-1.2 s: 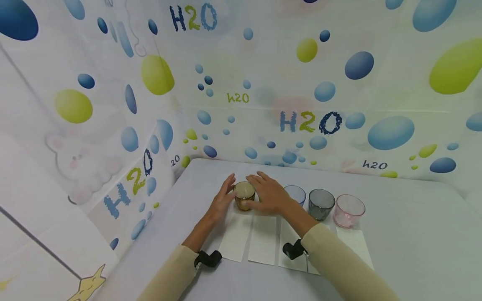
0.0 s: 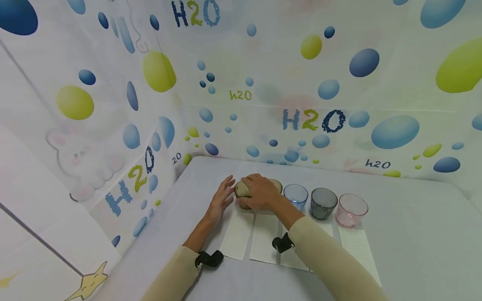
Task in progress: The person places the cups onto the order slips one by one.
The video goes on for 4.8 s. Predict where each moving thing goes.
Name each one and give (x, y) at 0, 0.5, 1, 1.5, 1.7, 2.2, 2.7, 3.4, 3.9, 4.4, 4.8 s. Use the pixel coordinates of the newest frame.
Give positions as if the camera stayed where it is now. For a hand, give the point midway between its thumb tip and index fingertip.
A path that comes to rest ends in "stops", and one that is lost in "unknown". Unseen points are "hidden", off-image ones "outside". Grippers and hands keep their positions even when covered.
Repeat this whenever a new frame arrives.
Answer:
amber glass cup: (243, 195) (242, 196) (239, 201) (236, 210) (235, 214) (233, 220) stops
left hand: (226, 181) (226, 184) (223, 187) (220, 190) (220, 192) (220, 196) (217, 197) (218, 197) (220, 196) (228, 203) (236, 215)
right hand: (234, 189) (232, 191) (228, 196) (225, 206) (223, 211) (220, 217) (221, 219) (221, 219) (223, 220) (233, 214) (245, 201)

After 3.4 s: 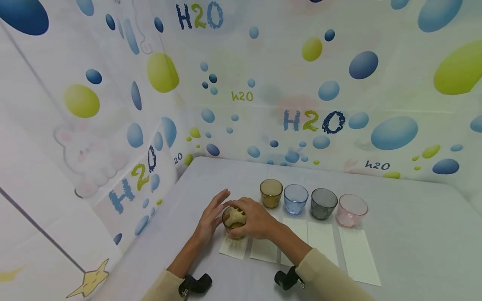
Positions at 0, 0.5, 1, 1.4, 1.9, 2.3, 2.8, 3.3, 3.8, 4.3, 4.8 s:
amber glass cup: (271, 193) (271, 193) (271, 193) (271, 193) (271, 193) (269, 192) (268, 191) (268, 193) (268, 192) (266, 194) (267, 204)
left hand: (219, 196) (222, 195) (229, 202) (237, 214) stops
right hand: (223, 218) (224, 219) (234, 213) (246, 200) (256, 189) (259, 186) (262, 185) (265, 190) (262, 188) (258, 190) (258, 199)

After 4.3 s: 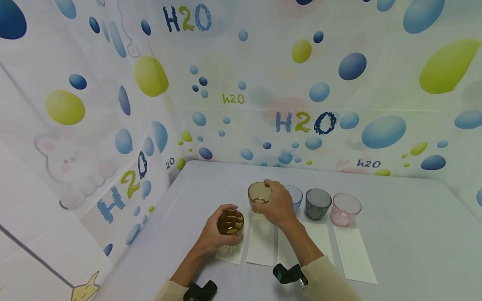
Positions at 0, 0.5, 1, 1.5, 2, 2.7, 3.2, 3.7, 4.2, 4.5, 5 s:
amber glass cup: (260, 196) (262, 207) (260, 222) (261, 226) stops
right hand: (252, 192) (253, 202) (251, 216) (250, 221) (249, 222) (250, 223) (254, 224) (276, 201) (287, 195) (286, 194) (283, 195)

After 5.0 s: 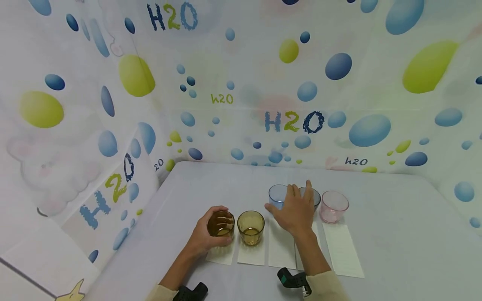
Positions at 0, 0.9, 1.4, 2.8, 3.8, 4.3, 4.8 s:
blue glass cup: (279, 197) (279, 196) (280, 194) (282, 197) (282, 202) (281, 207) (283, 211)
right hand: (273, 194) (275, 194) (274, 190) (275, 192) (276, 198) (275, 203) (277, 207)

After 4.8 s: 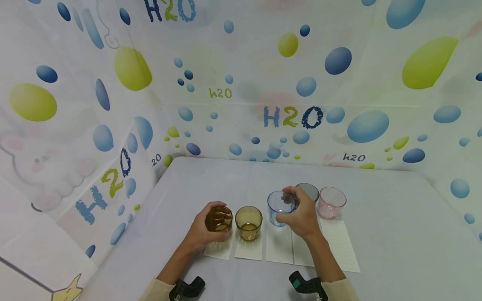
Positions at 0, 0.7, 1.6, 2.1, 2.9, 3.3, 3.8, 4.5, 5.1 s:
blue glass cup: (281, 207) (279, 215) (280, 222) stops
right hand: (275, 203) (273, 211) (272, 218) (274, 222) (272, 224) (271, 221) (277, 205) (297, 186) (301, 188)

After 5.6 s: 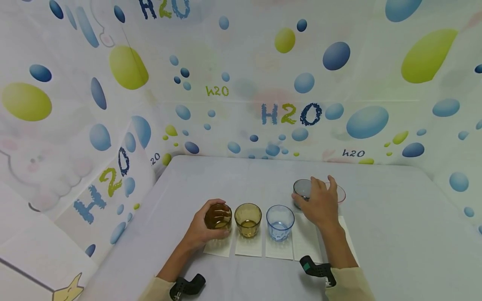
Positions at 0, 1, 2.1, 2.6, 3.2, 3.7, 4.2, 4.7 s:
gray glass cup: (304, 193) (304, 191) (304, 193) (306, 196) (307, 203) (306, 211) (307, 217) (307, 220)
right hand: (299, 186) (298, 186) (297, 185) (297, 189) (298, 195) (296, 206) (297, 213) (297, 217)

